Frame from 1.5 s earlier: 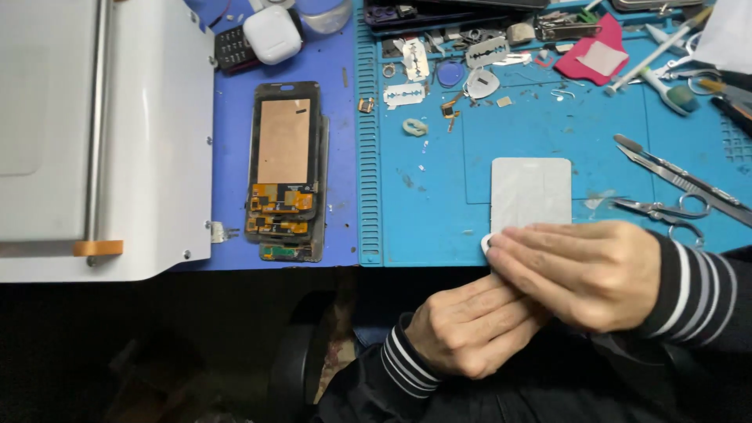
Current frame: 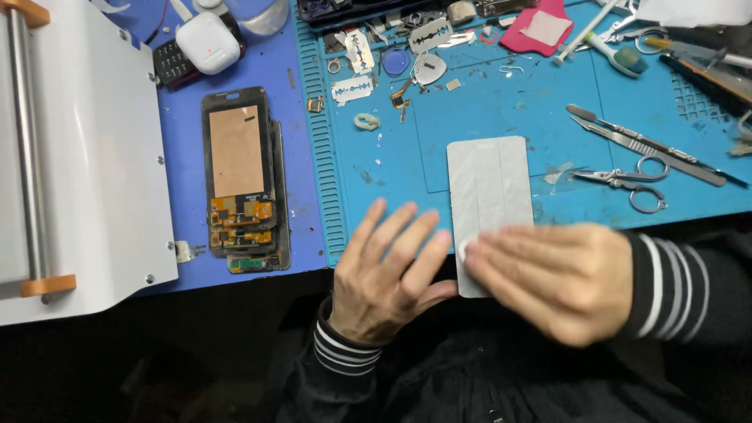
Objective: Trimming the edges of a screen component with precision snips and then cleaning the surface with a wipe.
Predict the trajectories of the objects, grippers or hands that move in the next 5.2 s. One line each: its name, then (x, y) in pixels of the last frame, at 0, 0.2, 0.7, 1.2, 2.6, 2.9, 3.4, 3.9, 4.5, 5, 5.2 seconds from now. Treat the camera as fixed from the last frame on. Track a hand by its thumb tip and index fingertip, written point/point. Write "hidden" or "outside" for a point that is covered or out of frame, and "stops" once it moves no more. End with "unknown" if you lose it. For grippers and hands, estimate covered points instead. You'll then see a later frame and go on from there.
phone screen with white film: (490, 214) (485, 225) (483, 227) (484, 217) (489, 215) (490, 214) (493, 213) (493, 203) (503, 225) (504, 229) (520, 224)
small white plastic scraper with holes: (466, 250) (482, 192) (502, 191) (491, 183) (506, 194) (502, 244) (483, 232) (473, 234) (562, 176) (640, 125) (653, 118)
left hand: (461, 290)/(443, 238) (466, 266)/(442, 180) (473, 242)/(447, 169) (457, 236)/(458, 176) (434, 238)/(463, 177) (449, 239)/(464, 177) (445, 249)/(468, 177) (446, 243)/(468, 169) (457, 240)/(487, 206) (473, 244)/(486, 227) (470, 244)/(496, 213)
right hand: (507, 276)/(471, 238) (517, 239)/(485, 208) (535, 248)/(498, 219) (523, 255)/(487, 221) (539, 237)/(512, 205) (546, 288)/(510, 249) (525, 260)/(491, 226) (524, 260)/(489, 228) (668, 154)/(650, 118) (657, 154)/(649, 130) (589, 189)/(608, 139)

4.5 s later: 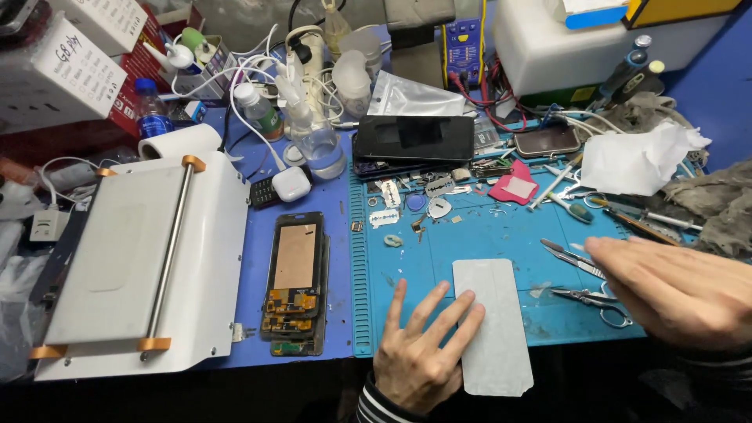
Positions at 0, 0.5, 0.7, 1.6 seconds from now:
phone screen with white film: (491, 324) (490, 325) (494, 316) (416, 277)
small white plastic scraper with holes: (545, 294) (601, 259) (609, 254) (609, 254)
left hand: (457, 336)/(481, 311) (469, 338)/(480, 327) (462, 331)/(482, 312) (385, 297)/(381, 280)
right hand: (611, 279)/(590, 253) (611, 280)/(598, 262) (559, 303)/(561, 265) (517, 295)/(500, 283)

